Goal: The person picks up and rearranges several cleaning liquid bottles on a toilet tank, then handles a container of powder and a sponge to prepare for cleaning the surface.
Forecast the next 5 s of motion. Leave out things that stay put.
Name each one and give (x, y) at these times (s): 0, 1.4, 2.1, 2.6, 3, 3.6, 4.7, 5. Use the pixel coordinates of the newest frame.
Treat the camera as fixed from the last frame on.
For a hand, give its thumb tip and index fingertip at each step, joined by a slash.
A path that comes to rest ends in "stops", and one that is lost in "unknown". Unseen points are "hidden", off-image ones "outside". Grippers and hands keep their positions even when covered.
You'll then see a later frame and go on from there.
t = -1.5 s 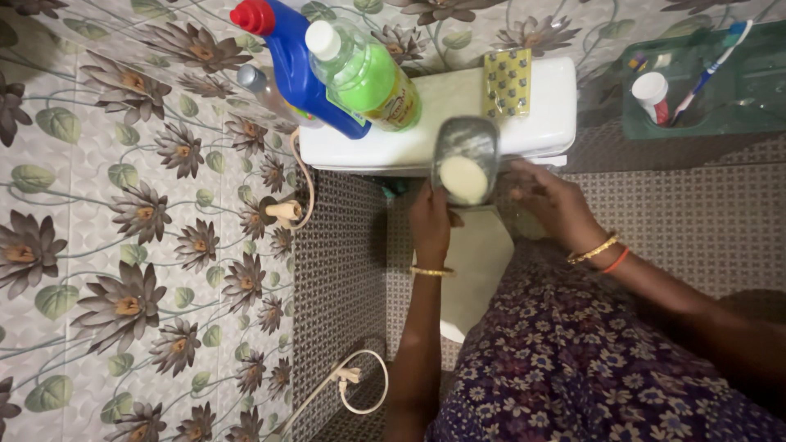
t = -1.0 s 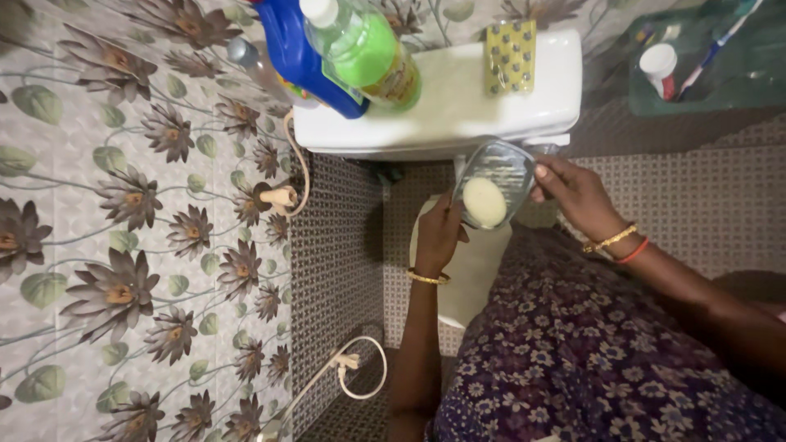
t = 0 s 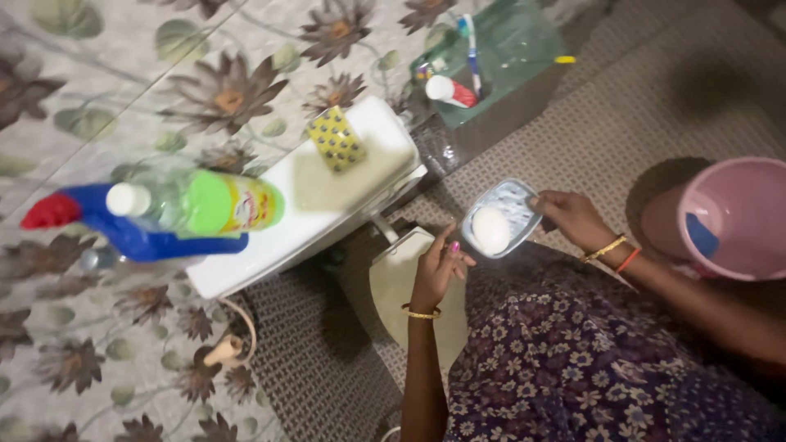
clear soap dish with white soap: (501, 219) (485, 173) (365, 159) (342, 168) (349, 172) (346, 175) (369, 156) (370, 154)
yellow patterned packet: (335, 139) (335, 139) (335, 139) (335, 139) (386, 161) (406, 148) (410, 139) (408, 138)
green liquid bottle with white cap: (209, 203) (209, 203) (209, 203) (209, 203) (209, 203) (209, 203) (209, 203) (272, 189)
left hand: (457, 246)/(455, 224) (502, 264)/(497, 259) (380, 239)/(352, 227) (375, 205)/(321, 210) (382, 197)/(324, 201) (387, 187)/(321, 196) (390, 184)/(333, 197) (323, 198)/(276, 227)
right hand: (532, 202)/(533, 220) (524, 151)/(521, 151) (374, 123)/(397, 133) (340, 136)/(351, 128) (400, 185)/(367, 140) (424, 180)/(392, 144) (416, 178)/(407, 120) (418, 176)/(406, 118)

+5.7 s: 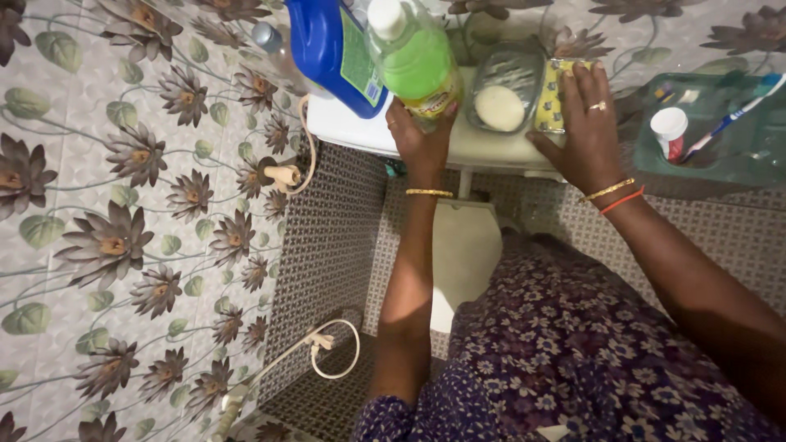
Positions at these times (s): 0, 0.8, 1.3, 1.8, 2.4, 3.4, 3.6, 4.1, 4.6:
blue toilet cleaner bottle with red cap: (336, 52) (333, 55) (356, 62) (360, 68) stops
clear bottle with grey cap: (284, 58) (284, 58) (284, 58) (284, 58) (284, 58) (294, 57) (292, 59) (313, 74) (314, 78)
small orange bottle with white cap: hidden hidden (325, 77) (323, 74) hidden (340, 102) stops
left hand: (457, 107)/(405, 86) (373, 83)/(323, 80) (396, 99)/(352, 87) (345, 94)/(314, 77) (346, 82)/(334, 81) (323, 74)/(280, 67) (328, 74)/(295, 71) (350, 99)/(330, 78) (355, 115)/(316, 88)

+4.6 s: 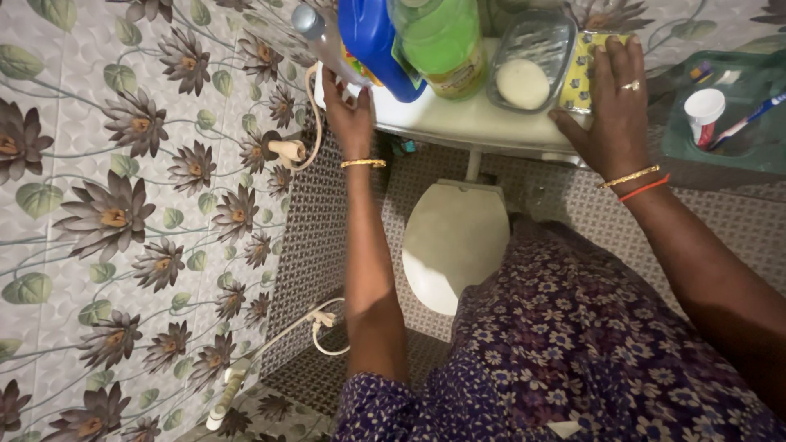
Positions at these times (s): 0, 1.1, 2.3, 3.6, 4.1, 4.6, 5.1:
green liquid bottle with white cap: (440, 38) (440, 38) (440, 38) (440, 38) (440, 38) (437, 37) (405, 29)
blue toilet cleaner bottle with red cap: (375, 43) (375, 43) (375, 43) (359, 29) (356, 15) stops
clear bottle with grey cap: (329, 47) (306, 29) stops
left hand: (367, 91)/(329, 61) (365, 90)/(328, 70) (373, 89)/(336, 74) (396, 59)/(350, 64) (408, 84)/(359, 81) (480, 68)/(404, 54) (450, 67)/(374, 51)

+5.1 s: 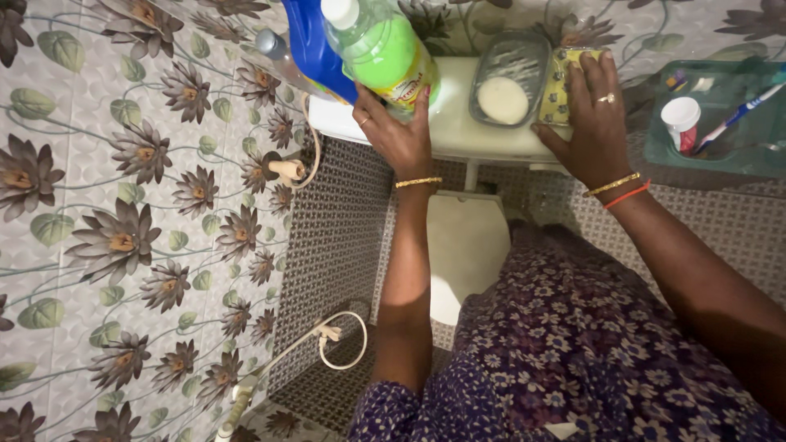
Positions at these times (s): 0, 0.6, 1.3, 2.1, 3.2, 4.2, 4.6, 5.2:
clear soap dish with white soap: (510, 80) (512, 80) (474, 81) (481, 87) (491, 103) (484, 129) stops
yellow patterned packet: (560, 86) (560, 86) (562, 89) (544, 95) (556, 115) stops
green liquid bottle with white cap: (383, 56) (384, 62) (384, 62) (384, 62) (384, 62) (403, 79) (401, 93) (401, 93)
blue toilet cleaner bottle with red cap: (317, 49) (317, 49) (317, 49) (317, 49) (317, 49) (317, 49) (317, 49) (321, 87)
left hand: (428, 90)/(355, 79) (540, 122)/(476, 80) (501, 125)/(442, 97) (505, 129)/(441, 103) (515, 146)/(444, 111) (452, 112)/(395, 107) (421, 130)/(368, 128) (361, 106)/(312, 113)
right hand: (536, 130)/(574, 68) (535, 126)/(573, 69) (534, 132)/(569, 73) (521, 143)/(532, 79) (614, 256)/(629, 203) (653, 293)/(670, 257) stops

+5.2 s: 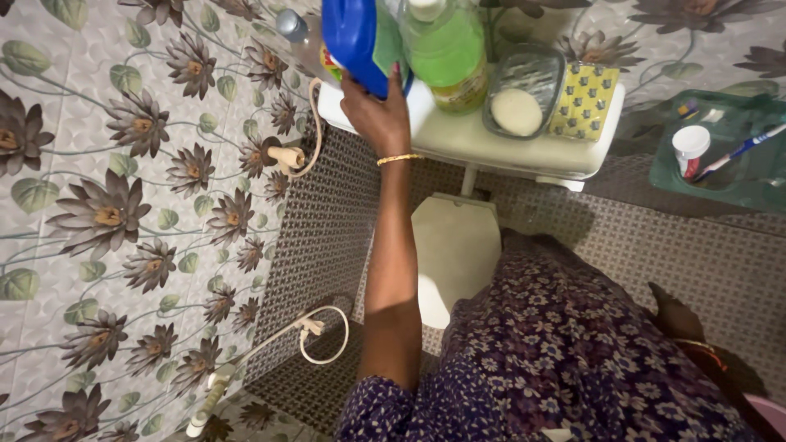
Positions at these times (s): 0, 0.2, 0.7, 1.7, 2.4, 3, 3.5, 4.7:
green liquid bottle with white cap: (443, 52) (443, 52) (443, 52) (443, 52) (443, 52) (443, 52) (445, 61) (427, 251)
blue toilet cleaner bottle with red cap: (364, 42) (379, 42) (390, 53) (390, 53) (390, 53) (390, 53) (390, 58) (376, 67)
clear bottle with grey cap: (308, 47) (308, 47) (308, 47) (308, 47) (340, 63) (342, 75) stops
left hand: (397, 70)/(347, 67) (411, 81)/(368, 67) (379, 96)/(347, 76) (371, 98)/(353, 78) (374, 73)/(342, 55) (381, 109)/(337, 87) (413, 116)/(370, 91) (457, 305)/(446, 244)
right hand: (631, 303)/(646, 272) (634, 307)/(647, 274) (640, 309)/(647, 272) (637, 308)/(652, 274) (649, 315)/(641, 275) (560, 223)/(556, 190) (433, 110)/outside (426, 281)/(409, 190)

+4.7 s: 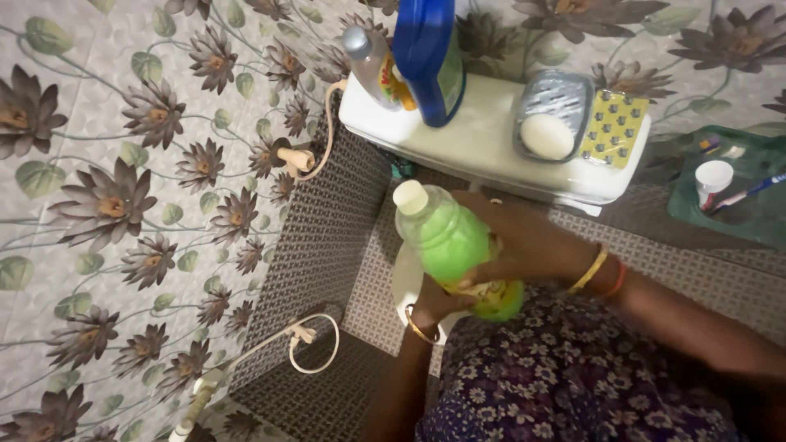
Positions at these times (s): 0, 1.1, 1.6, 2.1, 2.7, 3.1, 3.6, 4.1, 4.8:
clear soap dish with white soap: (553, 117) (553, 117) (553, 117) (553, 117) (553, 117) (553, 117) (553, 117) (553, 117) (570, 109)
green liquid bottle with white cap: (457, 249) (442, 324) (433, 335) (440, 326) (447, 332) (428, 330) (430, 291) (420, 91) (455, 61)
blue toilet cleaner bottle with red cap: (427, 56) (464, 108) (543, 151) (538, 143) (479, 63) (495, 62) (491, 68) (491, 68) (522, 62)
left hand: (478, 306)/(467, 244) (410, 353)/(439, 281) (425, 354)/(465, 285) (424, 347)/(470, 283) (415, 349)/(461, 289) (395, 357)/(441, 297) (431, 338)/(433, 270) (461, 129)/(399, 102) (484, 101)/(418, 75)
right hand: (464, 279)/(447, 186) (466, 142)/(471, 93) (580, 171)/(554, 145) (557, 179)/(548, 133) (459, 91)/(512, 45) (465, 92)/(528, 49) (492, 192)/(564, 131) (545, 222)/(608, 172) (549, 228)/(600, 175)

